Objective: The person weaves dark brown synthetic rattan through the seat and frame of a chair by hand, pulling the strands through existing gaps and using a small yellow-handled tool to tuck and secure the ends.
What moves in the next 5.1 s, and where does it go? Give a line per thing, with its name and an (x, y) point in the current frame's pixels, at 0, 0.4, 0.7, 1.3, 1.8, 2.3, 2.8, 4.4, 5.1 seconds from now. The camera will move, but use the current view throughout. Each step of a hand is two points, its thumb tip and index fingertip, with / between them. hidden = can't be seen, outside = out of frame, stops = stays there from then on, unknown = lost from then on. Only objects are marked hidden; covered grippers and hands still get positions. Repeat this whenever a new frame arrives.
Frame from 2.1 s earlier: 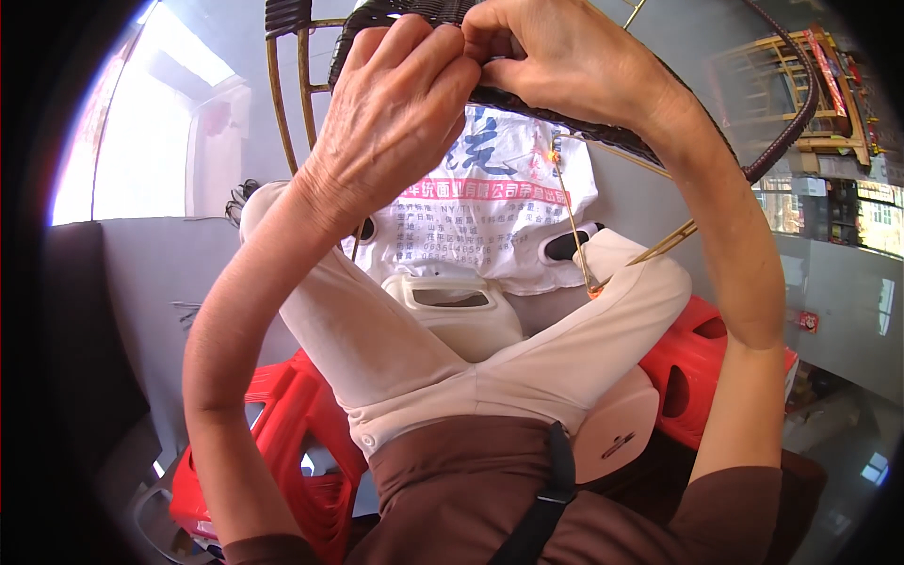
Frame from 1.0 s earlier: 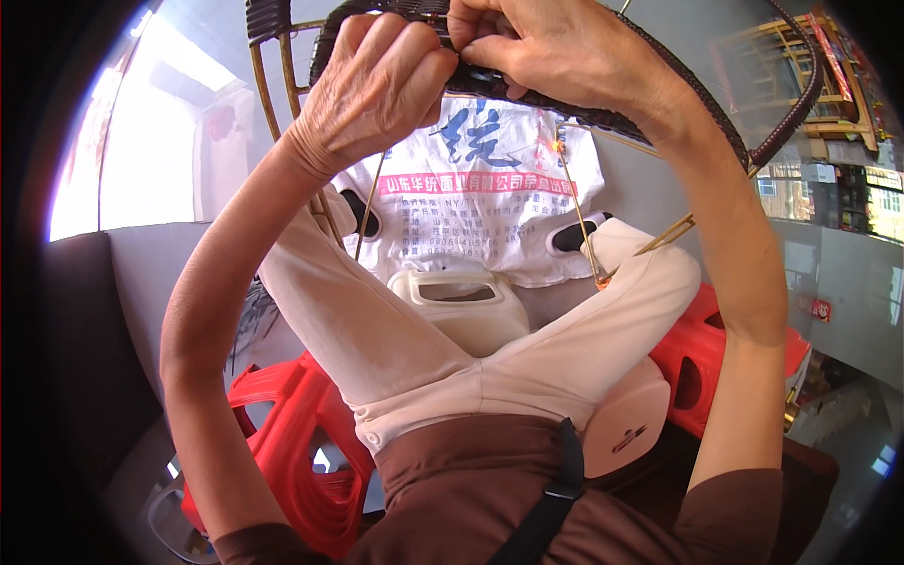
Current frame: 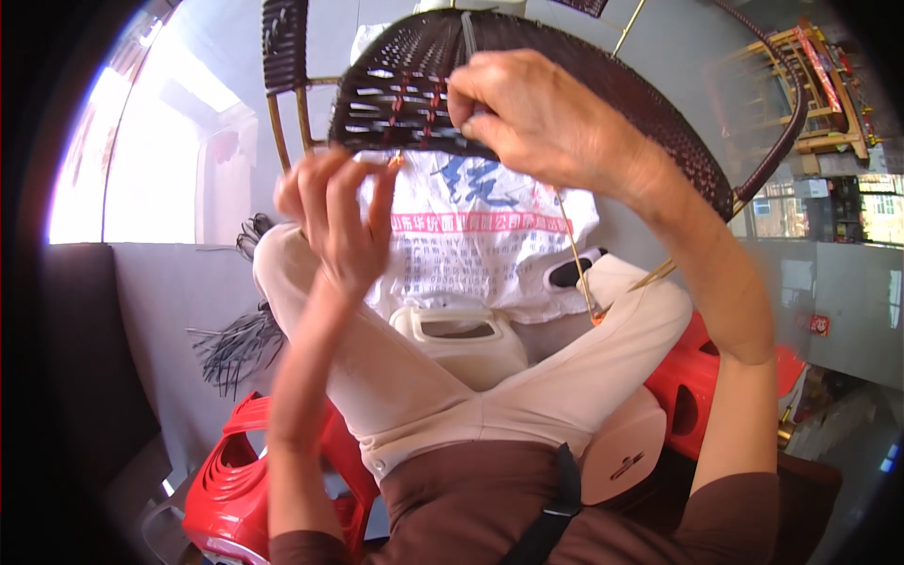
dark flat synthetic rattan strand: (469, 42) (478, 53) (484, 48) (487, 95) (468, 99) (473, 98) (470, 95) (465, 106) (470, 126)
left hand: (396, 174)/(378, 164) (437, 215)/(438, 200) (455, 203)/(457, 190) (386, 163)/(384, 131) (412, 133)/(424, 109) (400, 196)/(384, 170) (457, 183)/(448, 158) (461, 164)/(450, 164) (450, 247)/(442, 242)
right hand: (475, 123)/(476, 111) (483, 131)/(491, 119) (488, 132)/(493, 122) (497, 165)/(524, 132) (497, 124)/(497, 108) (496, 120)/(502, 119) (494, 120)/(496, 110) (511, 49)/(495, 64) (490, 208)/(475, 204)

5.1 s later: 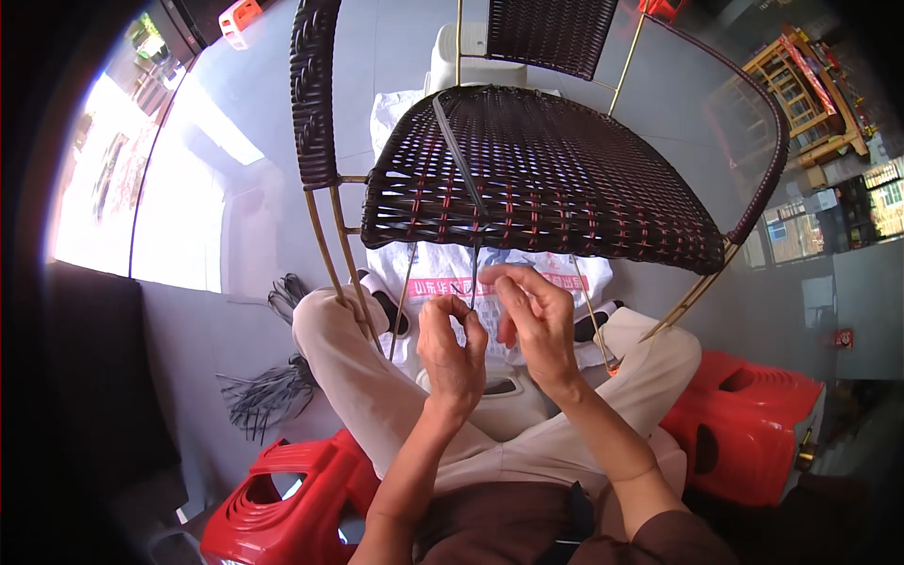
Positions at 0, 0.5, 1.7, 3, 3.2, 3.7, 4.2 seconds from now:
dark flat synthetic rattan strand: (479, 209) (481, 212) (469, 167) (464, 188) (474, 187) (474, 190) (477, 195)
left hand: (467, 317)/(460, 313) (409, 252)/(407, 216) (476, 174)/(460, 192) (467, 132)/(459, 159) (484, 138)/(470, 165) (488, 147)/(471, 175) (491, 158)/(468, 178)
right hand: (498, 284)/(486, 280) (471, 259)/(453, 261) (466, 274)/(453, 267) (461, 278)/(444, 280) (473, 280)/(459, 280) (478, 285)/(466, 282) (471, 287)/(461, 281)

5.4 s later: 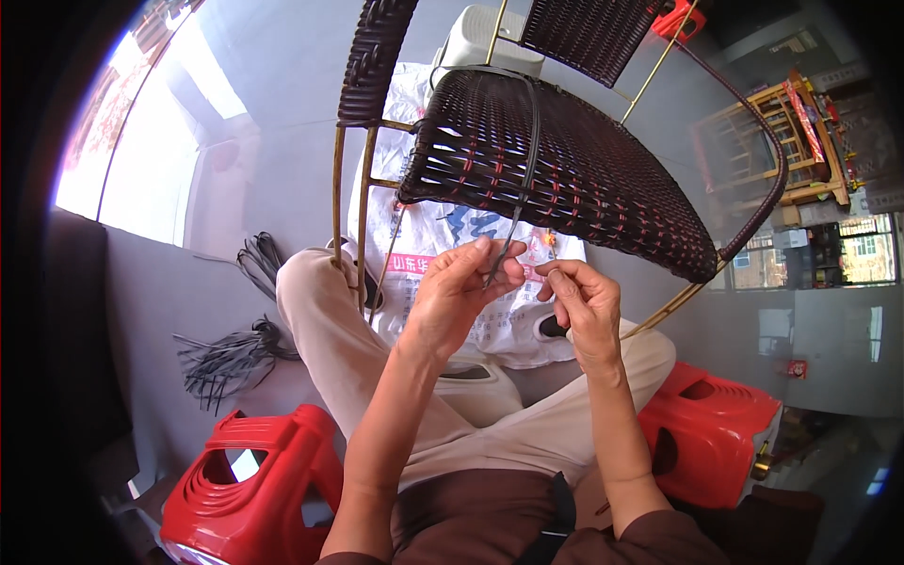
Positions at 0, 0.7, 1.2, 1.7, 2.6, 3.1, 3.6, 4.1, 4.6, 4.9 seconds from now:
left hand: (479, 241)/(510, 249) (514, 241)/(511, 230) (509, 245)/(505, 238) (509, 234)/(509, 228) (511, 269)/(511, 261) (493, 292)/(491, 290) (521, 288)/(513, 289) (525, 264)/(520, 262) (511, 207)/(509, 209) (510, 202)/(511, 212)
right hand: (549, 274)/(534, 270) (535, 241)/(531, 240) (516, 217)/(516, 225) (516, 244)/(514, 248) (524, 265)/(505, 240) (544, 266)/(542, 253) (554, 274)/(550, 265) (558, 251)/(557, 245) (598, 145)/(593, 147) (559, 194)/(567, 193)

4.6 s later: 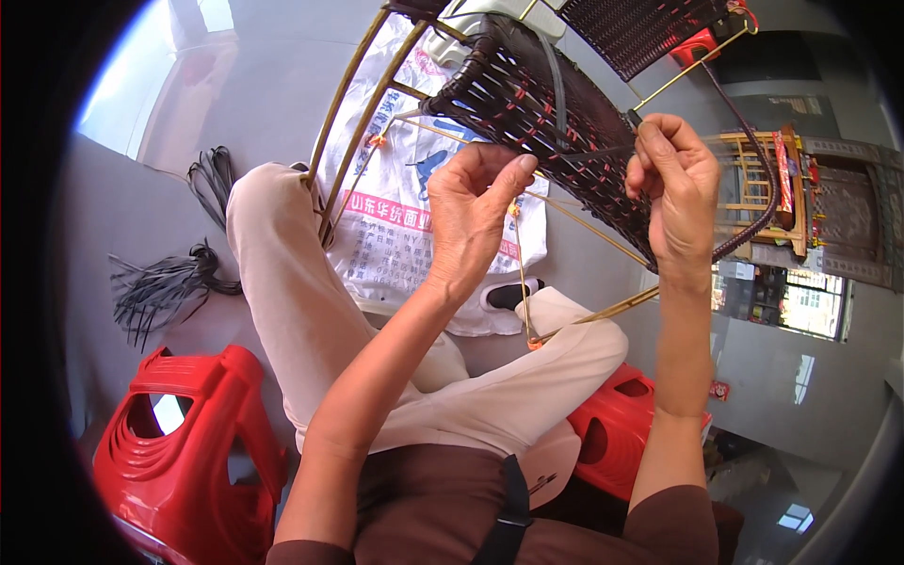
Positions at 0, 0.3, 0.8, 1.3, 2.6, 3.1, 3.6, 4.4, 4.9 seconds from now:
dark flat synthetic rattan strand: (562, 141) (560, 138) (560, 132) (557, 136) (571, 123) (565, 109) (561, 99) (561, 103) (566, 139)
left hand: (530, 162)/(524, 164) (529, 156)/(523, 167) (513, 169)/(523, 152) (512, 174)/(541, 151) (543, 131)/(545, 124) (536, 140)/(538, 130) (536, 137)/(544, 125) (529, 139)/(542, 126) (492, 159)/(494, 144)
right hand: (643, 128)/(635, 128) (593, 161)/(601, 162) (575, 161)/(587, 161) (579, 206)/(587, 202) (581, 130)/(580, 136) (580, 135)/(587, 133) (571, 128)/(586, 128) (577, 125)/(578, 116) (571, 130)/(575, 121)

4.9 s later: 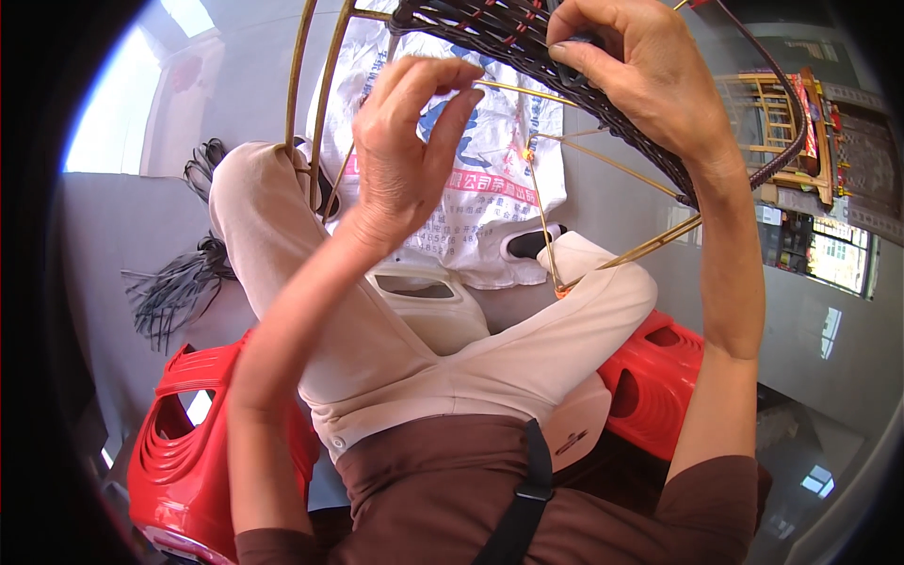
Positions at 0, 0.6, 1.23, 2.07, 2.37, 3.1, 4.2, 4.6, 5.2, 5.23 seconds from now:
dark flat synthetic rattan strand: (561, 59) outside (553, 42) (556, 34) (555, 30) (581, 36) (570, 24) (575, 24) (564, 32) (564, 32)
left hand: (477, 93)/(477, 75) (537, 69)/(530, 73) (503, 108)/(501, 107) (507, 129)/(508, 138) (501, 131)/(502, 130) (513, 135)/(518, 130) (485, 158)/(499, 156) (487, 180)/(487, 170) (481, 190)/(480, 158) (475, 174)/(474, 142)
right hand: (565, 48)/(569, 38) (554, 46)/(547, 34) (581, 0)/(578, 4) outside outside outside (497, 102)/(501, 94) (510, 172)/(504, 156) (528, 86)/(521, 87) (528, 88)/(519, 89)

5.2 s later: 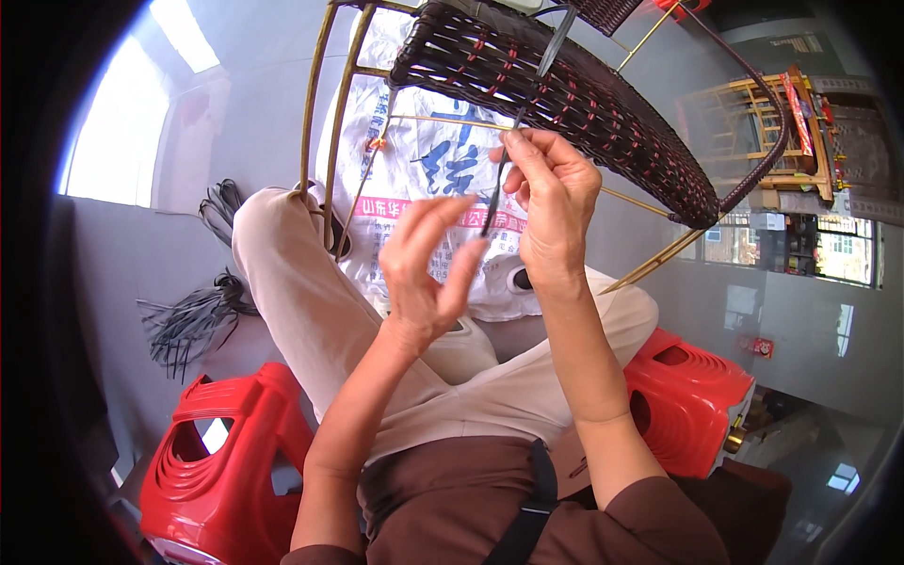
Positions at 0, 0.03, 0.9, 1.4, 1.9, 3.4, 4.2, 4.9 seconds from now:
left hand: (476, 231)/(473, 202) (469, 216)/(467, 188) (508, 124)/(507, 121) (497, 116)/(510, 125) (512, 125)/(505, 133) (486, 221)/(482, 215) (516, 232)/(512, 210) (519, 184)/(516, 179)
right hand: (511, 133)/(505, 134) (510, 135)/(503, 136) (586, 80)/(589, 86) (544, 60)/(550, 72) (550, 59)/(556, 75) (511, 213)/(507, 209) (547, 205)/(547, 199) (555, 175)/(557, 167)

